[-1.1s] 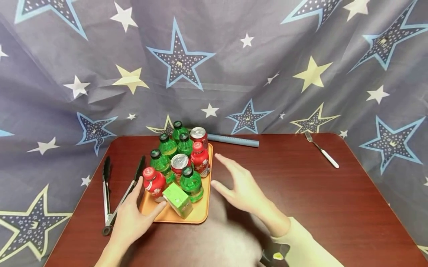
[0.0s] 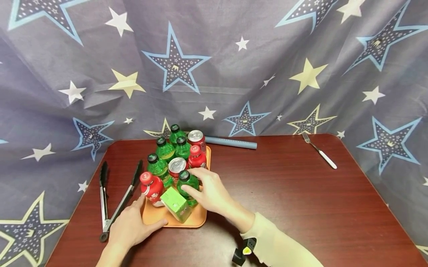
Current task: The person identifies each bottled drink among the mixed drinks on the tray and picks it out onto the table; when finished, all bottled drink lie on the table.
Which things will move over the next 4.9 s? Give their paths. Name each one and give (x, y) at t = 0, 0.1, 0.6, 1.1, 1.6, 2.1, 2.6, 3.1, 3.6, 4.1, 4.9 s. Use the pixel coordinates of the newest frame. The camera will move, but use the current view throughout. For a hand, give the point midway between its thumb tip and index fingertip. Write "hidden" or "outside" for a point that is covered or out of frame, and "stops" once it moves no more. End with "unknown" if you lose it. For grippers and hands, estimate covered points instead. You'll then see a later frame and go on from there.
green soda bottle with black cap: (188, 188) (188, 188) (197, 180) (232, 158) (272, 148) (311, 153) (333, 160) (349, 167) (351, 170) (348, 170) (351, 168)
right hand: (180, 179) (180, 179) (190, 169) (228, 146) (271, 135) (314, 140) (340, 146) (359, 152) (364, 157) (360, 157) (290, 112)

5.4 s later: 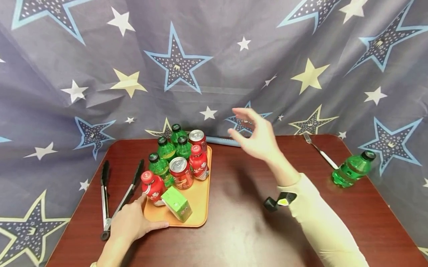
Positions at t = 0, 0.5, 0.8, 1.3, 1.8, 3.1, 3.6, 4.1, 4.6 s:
red drink bottle with red cap: (199, 162) (199, 162) (199, 162) (199, 162) (199, 162) (270, 142) (294, 147) (312, 152) (324, 159)
right hand: (227, 121) (200, 142) (194, 149) (191, 156) (191, 159) (264, 137) (288, 143) (307, 148) (319, 156)

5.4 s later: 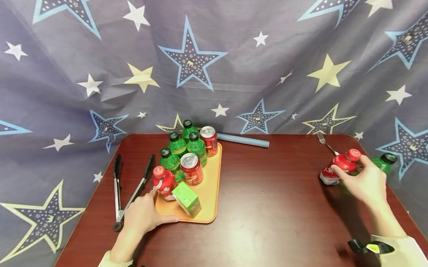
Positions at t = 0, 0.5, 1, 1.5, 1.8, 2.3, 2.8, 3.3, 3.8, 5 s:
green soda bottle with black cap: (197, 148) (197, 148) (197, 148) (197, 148) (197, 148) (197, 148) (197, 148) (197, 148) (197, 147) (204, 136)
right hand: (337, 163) (341, 167) (348, 162) (343, 131) (306, 114) (244, 112) (209, 118) (189, 134) (189, 139) (199, 122)

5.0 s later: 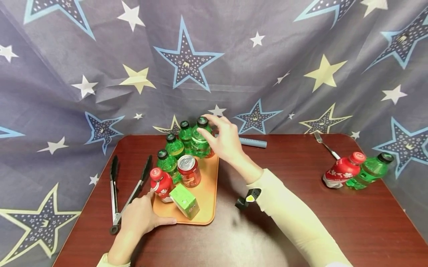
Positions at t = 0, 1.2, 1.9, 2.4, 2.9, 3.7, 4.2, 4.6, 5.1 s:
green soda bottle with black cap: (201, 137) (288, 134) (311, 155) (314, 166) (315, 169) (319, 168) stops
right hand: (196, 123) (288, 117) (317, 137) (318, 149) (323, 153) (309, 132) (273, 104) (237, 101) (197, 119)

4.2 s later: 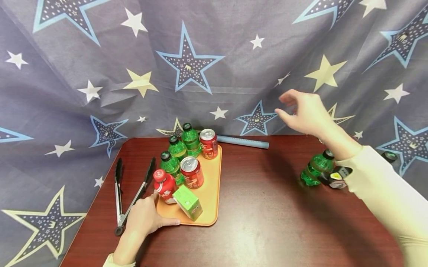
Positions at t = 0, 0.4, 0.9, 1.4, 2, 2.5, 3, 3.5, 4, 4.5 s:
green soda bottle with black cap: (191, 139) (191, 139) (191, 139) (191, 139) (190, 140) (190, 140) (187, 124) (200, 111) (233, 109) (275, 108)
right hand: (274, 105) (238, 103) (199, 120) (182, 128) (180, 132) (181, 135) (180, 117) (190, 104) (224, 102) (269, 102)

